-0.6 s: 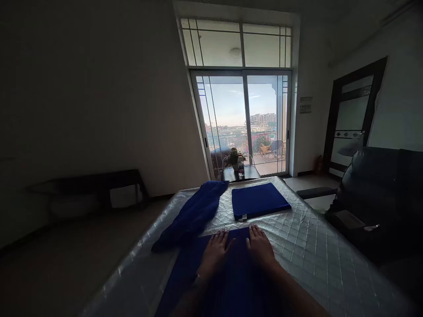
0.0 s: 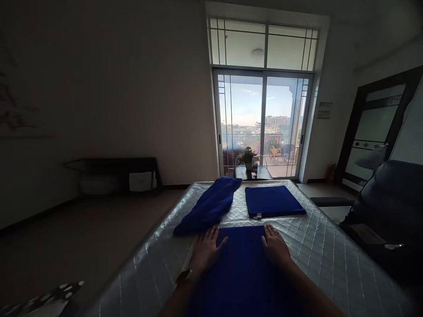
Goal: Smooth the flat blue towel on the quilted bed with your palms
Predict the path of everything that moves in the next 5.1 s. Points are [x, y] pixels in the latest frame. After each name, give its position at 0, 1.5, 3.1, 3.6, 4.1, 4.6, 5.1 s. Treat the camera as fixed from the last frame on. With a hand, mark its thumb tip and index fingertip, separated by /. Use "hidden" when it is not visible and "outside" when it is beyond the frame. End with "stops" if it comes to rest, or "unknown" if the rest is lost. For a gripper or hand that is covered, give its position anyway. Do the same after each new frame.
left hand: [227, 238]/[218, 227] [232, 240]/[231, 233] [224, 247]/[220, 234] stops
right hand: [263, 237]/[265, 227] [266, 247]/[268, 233] stops

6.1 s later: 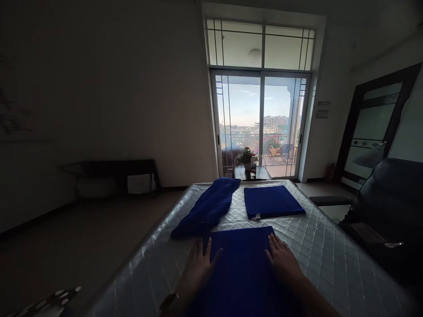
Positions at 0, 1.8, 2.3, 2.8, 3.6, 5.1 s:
left hand: [221, 251]/[208, 239] [219, 248]/[209, 237] [226, 253]/[220, 239] [254, 248]/[251, 235] [232, 246]/[226, 236] [229, 241]/[218, 234]
right hand: [266, 251]/[269, 237] [288, 246]/[291, 254] [269, 244]/[272, 232] [271, 244]/[274, 231] [274, 244]/[274, 232] [270, 243]/[273, 230]

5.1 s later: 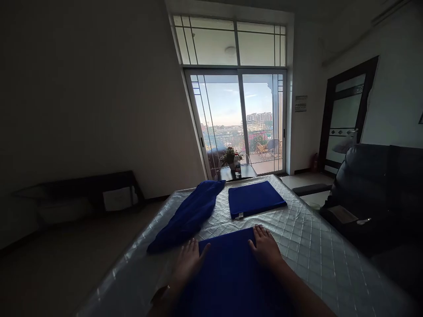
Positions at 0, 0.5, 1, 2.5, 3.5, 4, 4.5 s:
left hand: [209, 245]/[199, 240] [257, 244]/[257, 232] [212, 253]/[212, 242] [189, 250]/[186, 243] [245, 266]/[241, 248] [198, 280]/[190, 264] [198, 279]/[189, 264]
right hand: [249, 240]/[254, 227] [252, 242]/[253, 228] [251, 241]/[254, 227] [252, 247]/[255, 233] [253, 258]/[258, 241] [252, 258]/[258, 241] [257, 270]/[261, 251]

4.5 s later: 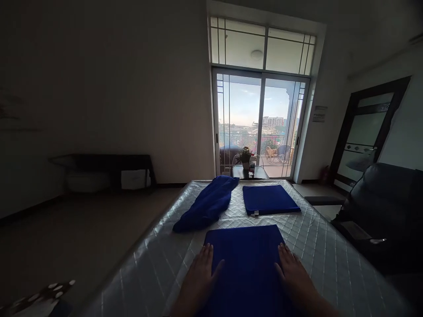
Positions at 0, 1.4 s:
left hand: [223, 261]/[213, 247] [217, 281]/[215, 261]

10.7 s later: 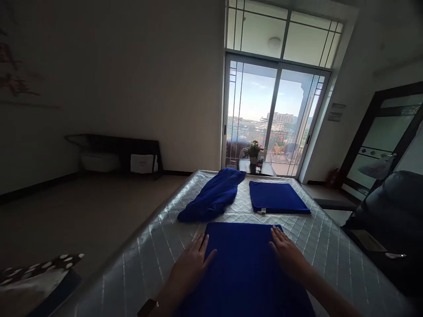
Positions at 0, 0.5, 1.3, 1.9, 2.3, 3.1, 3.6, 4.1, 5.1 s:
left hand: [216, 250]/[208, 236] [215, 251]/[209, 236] [278, 240]/[273, 229] [227, 232]/[216, 223] [226, 232]/[213, 222] [223, 234]/[210, 224] [223, 235]/[211, 224] [282, 262]/[277, 243] [232, 246]/[224, 232]
right hand: [270, 243]/[271, 231] [271, 237]/[274, 226] [275, 240]/[272, 227] [275, 238]/[275, 227] [274, 238]/[274, 227] [274, 240]/[275, 228] [274, 248]/[277, 234] stops

